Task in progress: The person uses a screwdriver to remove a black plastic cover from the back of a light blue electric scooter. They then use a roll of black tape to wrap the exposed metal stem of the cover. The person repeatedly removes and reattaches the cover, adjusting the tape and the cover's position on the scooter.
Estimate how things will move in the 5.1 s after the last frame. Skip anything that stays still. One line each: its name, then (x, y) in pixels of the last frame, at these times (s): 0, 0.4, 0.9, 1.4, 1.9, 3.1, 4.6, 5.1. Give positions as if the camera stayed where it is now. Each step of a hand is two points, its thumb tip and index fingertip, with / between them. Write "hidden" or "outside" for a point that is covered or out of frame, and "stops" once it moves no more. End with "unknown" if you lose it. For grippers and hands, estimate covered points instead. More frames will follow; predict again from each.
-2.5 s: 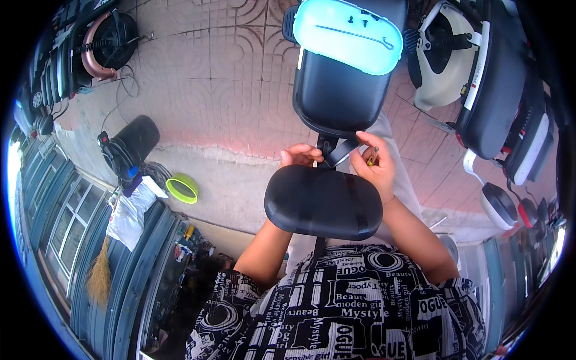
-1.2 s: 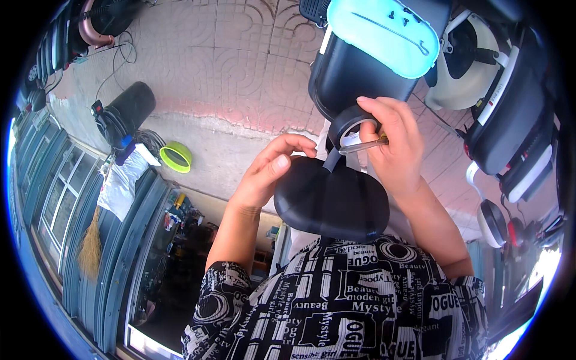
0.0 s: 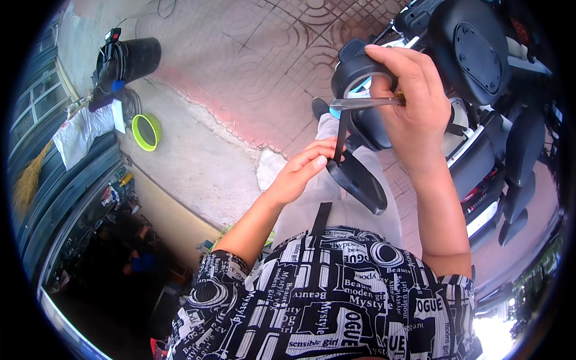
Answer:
roll of black tape: (364, 83) (287, 103) (262, 124) (374, 93) (384, 100) (422, 114) (394, 145) (379, 153)
red-handled screwdriver: (392, 102) (309, 112) (278, 125) (401, 87) (417, 102) (445, 119) (414, 150) (396, 160)
left hand: (326, 161)/(340, 162) (343, 153)/(352, 155) (321, 156)/(327, 154) (344, 161)/(346, 148) (329, 161)/(330, 156) (323, 158)/(322, 149) (324, 159)/(321, 148) (321, 166)/(308, 150)
right hand: (380, 79)/(375, 53) (311, 95)/(286, 78) (282, 112)/(259, 102) (390, 85)/(383, 65) (405, 98)/(404, 72) (433, 113)/(437, 102) (401, 143)/(405, 134) (385, 153)/(391, 143)

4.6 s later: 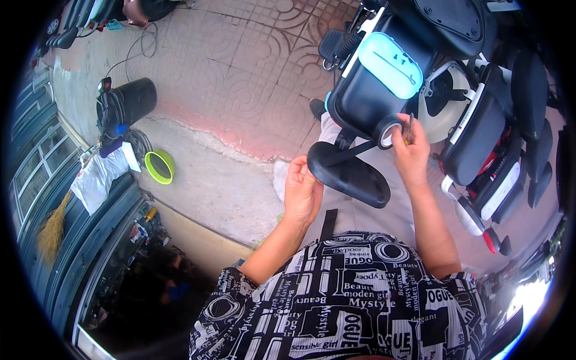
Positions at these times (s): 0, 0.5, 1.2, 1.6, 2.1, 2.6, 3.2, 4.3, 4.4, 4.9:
roll of black tape: (389, 133) (374, 146) (367, 150) (366, 153) (364, 155) (359, 159) (343, 168) (371, 147) (374, 145) (371, 154)
red-handled screwdriver: (410, 133) (394, 148) (385, 153) (384, 155) (381, 159) (376, 161) (358, 174) (373, 182) (376, 178) (374, 191)
left hand: (313, 166)/(310, 156) (314, 174)/(299, 160) (330, 141)/(341, 158) (341, 153)/(346, 165) (344, 163)/(346, 169) (348, 164)/(346, 168) (344, 158)/(338, 171) (328, 172)/(334, 165) (346, 168)/(346, 158) (371, 166)/(363, 154)
right hand: (395, 129)/(398, 119) (381, 144)/(385, 132) (373, 148)/(378, 136) (373, 150)/(377, 138) (371, 153)/(374, 142) (365, 156)/(369, 146) (347, 170)/(352, 159) (368, 152)/(371, 147) (370, 150)/(374, 142) (370, 155)/(364, 148)

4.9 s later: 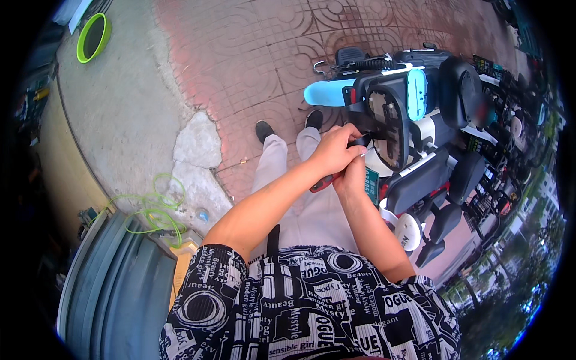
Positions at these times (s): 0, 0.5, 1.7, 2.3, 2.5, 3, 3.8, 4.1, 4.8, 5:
roll of black tape: (359, 142) (356, 144) (347, 138) hidden hidden hidden hidden hidden hidden hidden
red-handled screwdriver: (335, 177) (345, 188) (381, 130) hidden hidden hidden (361, 164) (354, 163) (351, 154) (356, 157)
left hand: (362, 149)/(356, 138) (358, 155)/(348, 142) (358, 144)/(352, 134) (358, 142)/(352, 142) (355, 139)/(351, 144) (349, 138)/(347, 145) (357, 136)/(355, 147) (355, 131)/(353, 144) (351, 132)/(343, 141) (351, 130)/(346, 138)
right hand: (353, 143)/(348, 137) (363, 160)/(358, 154) (370, 124)/(358, 130) (362, 122)/(351, 127) (360, 119)/(349, 122) (358, 118)/(347, 121) (351, 114)/(339, 122) (344, 114)/(332, 116) (342, 103)/(333, 121) (341, 109)/(339, 123)

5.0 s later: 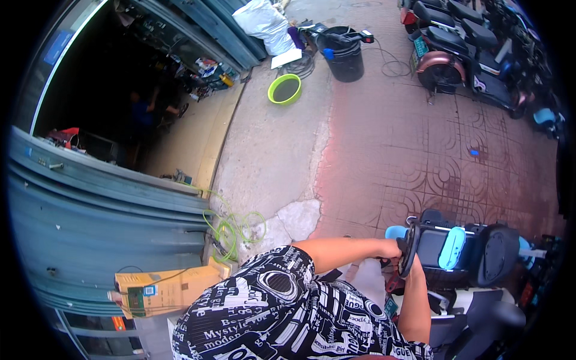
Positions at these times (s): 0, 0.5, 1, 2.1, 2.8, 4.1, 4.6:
roll of black tape: hidden hidden hidden (340, 248) (351, 258) (366, 292) (388, 300)
red-handled screwdriver: (393, 279) (398, 278) (391, 279) (403, 284) (363, 264) (377, 305) (401, 313)
left hand: (400, 257)/(395, 262) (406, 255)/(404, 261) (401, 258)/(397, 263) (348, 234)/(351, 242) (351, 249)/(363, 253) (355, 282)/(358, 280) (375, 289)/(375, 286)
right hand: (402, 242)/(396, 251) (412, 239)/(402, 244) (402, 246)/(396, 250) (418, 267)/(408, 269) (349, 261)/(359, 251) (371, 302)/(375, 294) (391, 314)/(397, 307)

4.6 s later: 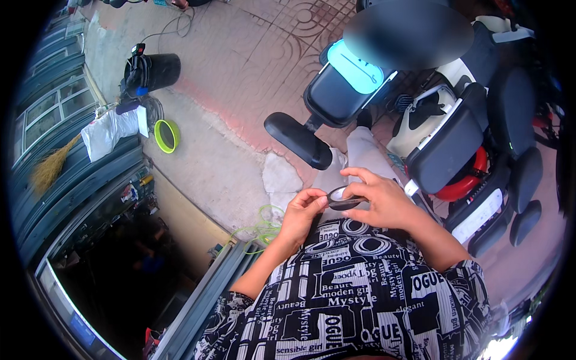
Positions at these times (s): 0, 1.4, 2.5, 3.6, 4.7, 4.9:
roll of black tape: (343, 198) (347, 189) (368, 156) (384, 162) (381, 137) (379, 139)
red-handled screwdriver: (364, 200) (364, 191) (386, 152) (400, 166) (391, 144) (389, 144)
left hand: (324, 199)/(323, 195) (329, 197)/(326, 192) (331, 200)/(328, 198) (352, 174)/(351, 173) (349, 138)/(348, 136) (349, 134)/(345, 132)
right hand: (350, 215)/(351, 201) (351, 210)/(359, 191) (368, 170)/(378, 155) (389, 179)/(395, 163) (378, 150)/(384, 139) (378, 152)/(384, 142)

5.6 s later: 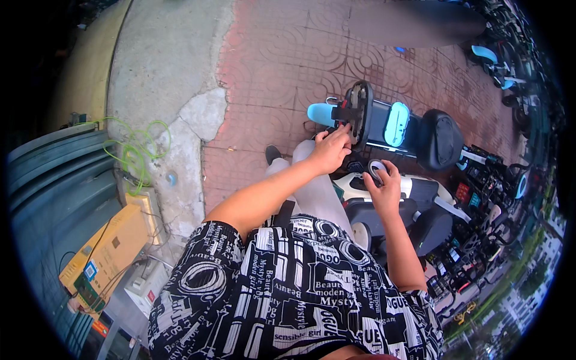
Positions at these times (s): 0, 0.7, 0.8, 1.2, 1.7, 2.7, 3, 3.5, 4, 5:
roll of black tape: (378, 171) (382, 171) (382, 169) (383, 166) (384, 158) (380, 136) (373, 126) (374, 125) (368, 132) (360, 154)
red-handled screwdriver: (379, 182) (384, 184) (384, 184) (385, 183) (387, 177) (386, 155) (380, 140) (382, 132) (372, 145) (367, 161)
left hand: (346, 151)/(346, 146) (343, 150)/(343, 145) (342, 149)/(342, 144) (341, 147)/(339, 143) (340, 143)/(338, 140) (320, 135)/(316, 123) (321, 134)/(316, 123) (327, 137)/(326, 128) (303, 147)/(310, 135) (357, 145)/(360, 147)
right hand: (367, 177)/(374, 176) (372, 182)/(380, 179) (372, 181)/(380, 178) (373, 177)/(381, 174) (374, 170)/(383, 168) (377, 158)/(382, 151) (371, 146)/(374, 137) (373, 144)/(374, 132) (365, 155)/(369, 144) (361, 171)/(366, 159)

